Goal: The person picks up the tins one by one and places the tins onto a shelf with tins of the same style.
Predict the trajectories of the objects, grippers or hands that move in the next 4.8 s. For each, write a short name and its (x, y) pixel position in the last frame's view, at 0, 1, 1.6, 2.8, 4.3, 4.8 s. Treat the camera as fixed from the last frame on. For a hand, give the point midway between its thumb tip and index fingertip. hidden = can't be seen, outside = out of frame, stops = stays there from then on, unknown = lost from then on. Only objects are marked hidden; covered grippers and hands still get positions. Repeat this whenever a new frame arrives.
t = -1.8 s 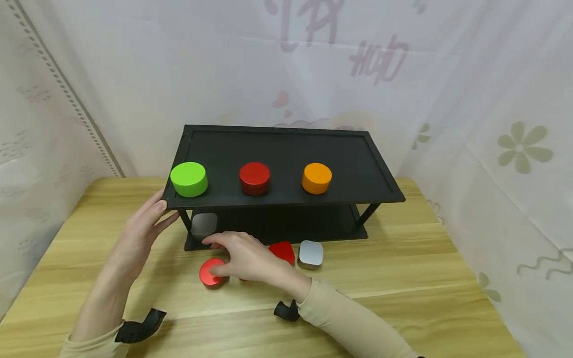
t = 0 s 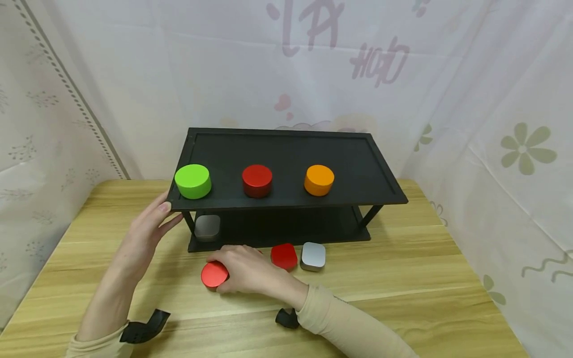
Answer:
red round tin: (215, 275) (214, 268) (229, 261) (279, 239) (363, 201) (381, 186)
right hand: (202, 278) (202, 272) (218, 263) (265, 241) (354, 200) (372, 184)

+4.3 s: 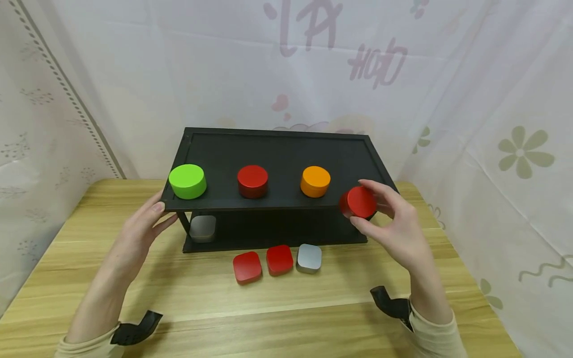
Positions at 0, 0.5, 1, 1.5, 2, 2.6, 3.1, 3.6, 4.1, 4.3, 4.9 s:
red round tin: (359, 203) (377, 188) (379, 183) (378, 181) stops
right hand: (350, 202) (369, 186) (370, 180) (370, 178) (368, 177) (369, 177) (377, 178) (378, 188) (346, 213) (336, 220) (309, 233)

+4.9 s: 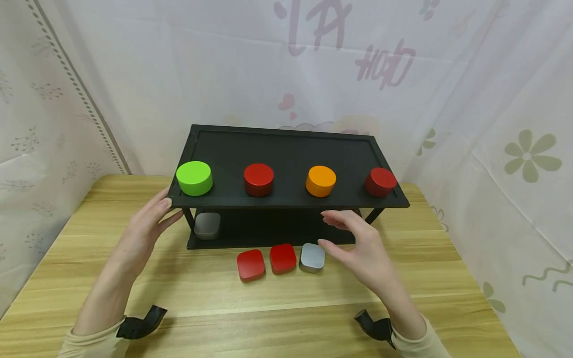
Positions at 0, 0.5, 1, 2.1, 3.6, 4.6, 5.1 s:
red square tin: (251, 265) (251, 265) (251, 265) (250, 265) (250, 260) (250, 232) (254, 225)
right hand: (314, 232) (287, 243) (266, 248) (242, 261) (240, 261) (242, 231) (245, 224)

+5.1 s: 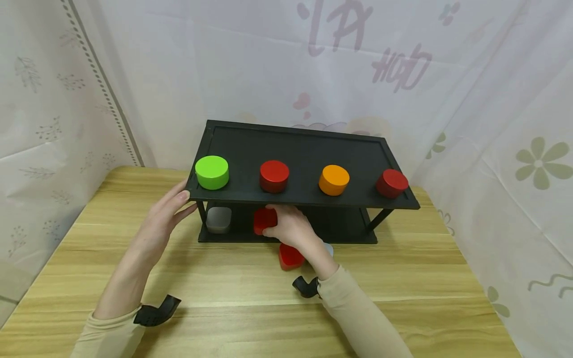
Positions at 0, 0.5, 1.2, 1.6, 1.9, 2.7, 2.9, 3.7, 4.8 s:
right hand: (256, 220) (257, 215) (257, 218) (255, 220) (255, 218) (264, 218) (269, 221) (300, 237) (312, 253)

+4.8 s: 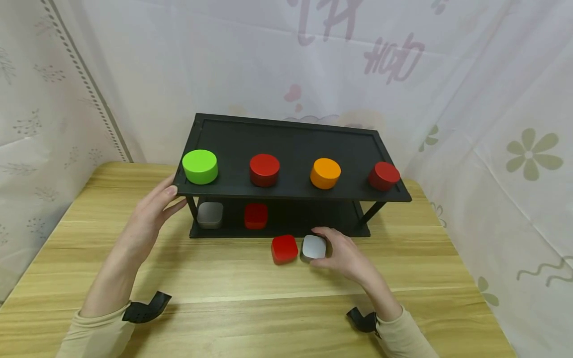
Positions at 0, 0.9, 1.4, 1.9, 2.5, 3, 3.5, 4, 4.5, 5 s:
silver square tin: (313, 249) (314, 248) (316, 240) (315, 233) (314, 222) (313, 216) stops
right hand: (305, 248) (307, 252) (309, 242) (309, 235) (308, 225) (307, 219) stops

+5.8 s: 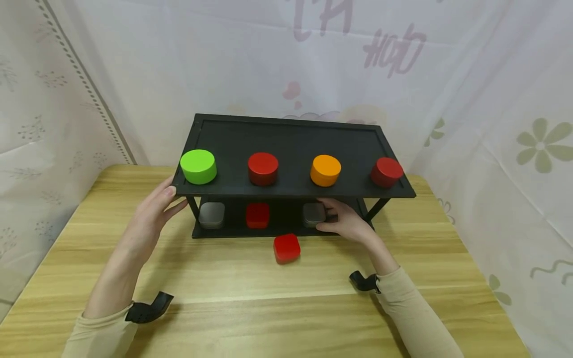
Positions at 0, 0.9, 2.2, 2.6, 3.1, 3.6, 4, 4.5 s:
right hand: (311, 214) (314, 211) (288, 239) (285, 244) (283, 247) stops

